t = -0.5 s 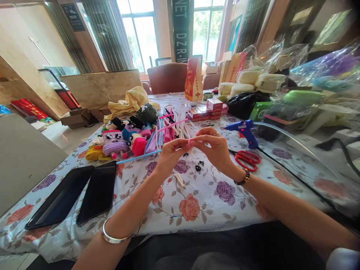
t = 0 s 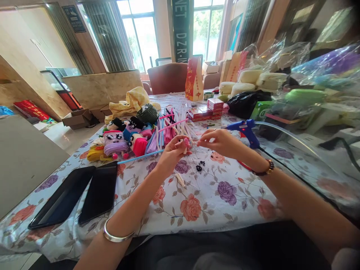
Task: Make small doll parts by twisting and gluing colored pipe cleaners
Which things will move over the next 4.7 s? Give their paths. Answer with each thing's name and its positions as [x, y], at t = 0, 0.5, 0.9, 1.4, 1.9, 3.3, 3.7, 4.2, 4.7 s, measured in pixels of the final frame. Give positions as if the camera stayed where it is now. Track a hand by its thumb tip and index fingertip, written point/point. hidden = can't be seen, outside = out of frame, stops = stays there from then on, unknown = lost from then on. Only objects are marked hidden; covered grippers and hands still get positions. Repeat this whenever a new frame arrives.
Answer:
red-handled scissors: [243, 163] [243, 163] [243, 159] [242, 154] [219, 137] [204, 147] stops
left hand: [190, 144]/[187, 139] [189, 144]/[185, 137] [189, 144]/[184, 139] [188, 142]/[184, 142] [191, 145]/[185, 142] [183, 138]/[181, 135] [181, 138]/[180, 135] [182, 139]/[178, 139] [182, 138]/[179, 139]
right hand: [197, 144]/[199, 148] [214, 152]/[217, 152] unknown

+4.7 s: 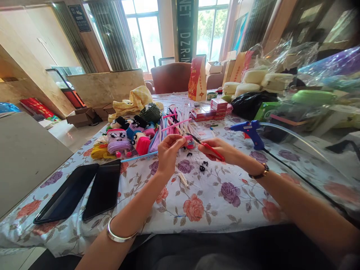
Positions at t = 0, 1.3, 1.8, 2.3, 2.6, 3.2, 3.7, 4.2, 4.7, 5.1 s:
small pink pipe cleaner doll part: [188, 140] [183, 136] [178, 133] [183, 136] stops
left hand: [186, 138]/[183, 138] [183, 137]/[184, 132] [183, 135]/[179, 128] [182, 135]/[178, 132] stops
right hand: [197, 147]/[210, 156] [198, 140]/[206, 154] [196, 143]/[205, 155] [195, 148]/[206, 156] stops

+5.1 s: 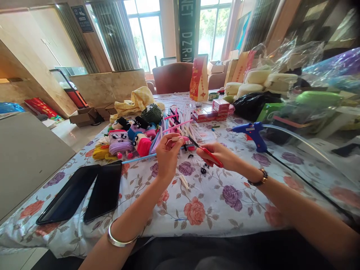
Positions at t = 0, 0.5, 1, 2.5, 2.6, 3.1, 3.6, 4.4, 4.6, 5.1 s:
right hand: [194, 151]/[208, 160] [194, 151]/[208, 160] [195, 147]/[207, 159] [195, 145]/[208, 164] [195, 147]/[209, 163] [198, 147]/[211, 157] [196, 153]/[210, 158] [195, 153]/[215, 156] stops

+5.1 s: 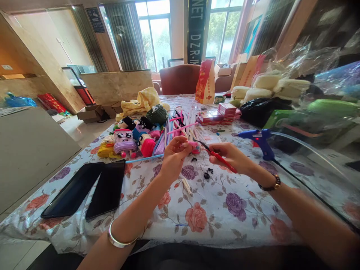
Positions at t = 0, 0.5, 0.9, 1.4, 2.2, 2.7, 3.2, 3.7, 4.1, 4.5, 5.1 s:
small pink pipe cleaner doll part: [193, 146] [193, 147] [193, 147] [192, 146] [190, 143] [185, 143] [184, 147] [191, 152] [197, 151] stops
red-handled scissors: [217, 157] [215, 159] [214, 159] [212, 160] [211, 160] [232, 160] [253, 167] [257, 178] stops
left hand: [195, 145]/[187, 141] [195, 148]/[187, 141] [195, 147]/[187, 141] [194, 146]/[185, 140] [192, 144]/[183, 140] [185, 142]/[177, 138] [184, 143]/[182, 139] [192, 146]/[186, 143] [201, 152]/[195, 146] [203, 155]/[198, 155] [201, 150]/[198, 152]
right hand: [205, 159]/[219, 160] [202, 164]/[219, 162] [203, 162]/[217, 162] [201, 162]/[217, 163] [199, 156]/[211, 165] [219, 165]/[242, 165] [250, 166]/[259, 165] [219, 160]/[227, 162] [198, 156]/[199, 163] [198, 158]/[203, 166] [197, 153]/[200, 165]

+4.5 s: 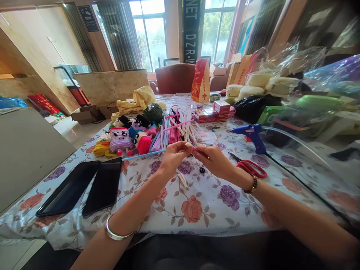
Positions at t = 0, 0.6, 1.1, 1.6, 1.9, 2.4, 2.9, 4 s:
small pink pipe cleaner doll part: [191, 148] [191, 147] [191, 146] [169, 138] [166, 143] [172, 161] [174, 154] [171, 152]
small cream pipe cleaner piece: [183, 180] [183, 180] [183, 180] [181, 181] [183, 179] [187, 155] [187, 156] [190, 153]
left hand: [197, 149]/[192, 150] [195, 145]/[192, 147] [194, 145]/[192, 141] [172, 136]/[170, 134] [168, 143]/[167, 138] [174, 161]/[175, 156] [177, 152]/[175, 148] [169, 148]/[171, 145]
right hand: [193, 153]/[198, 160] [192, 148]/[195, 159] [192, 147]/[196, 161] [182, 187]/[179, 183] [185, 180]/[180, 179] [190, 158]/[187, 155] [190, 157]/[186, 154] [195, 154]/[187, 154]

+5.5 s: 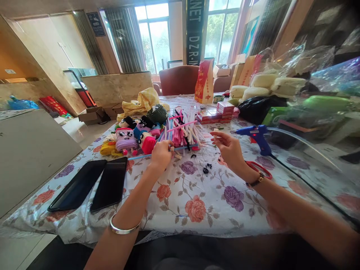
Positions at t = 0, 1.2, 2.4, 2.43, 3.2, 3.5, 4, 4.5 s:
light blue pipe cleaner: [150, 156] [177, 148] [163, 161] [163, 161] [158, 161] [165, 162] stops
left hand: [173, 152]/[175, 147] [175, 154]/[176, 155] [170, 153]/[169, 151] [169, 152]/[169, 150] [185, 138]/[187, 139] [196, 144]/[195, 142] [183, 137]/[181, 136] [173, 129]/[171, 125]
right hand: [214, 139]/[209, 134] [202, 145]/[200, 147] [195, 156]/[193, 157] [195, 156]/[193, 157] [192, 160]/[189, 162] [192, 162]/[187, 166] stops

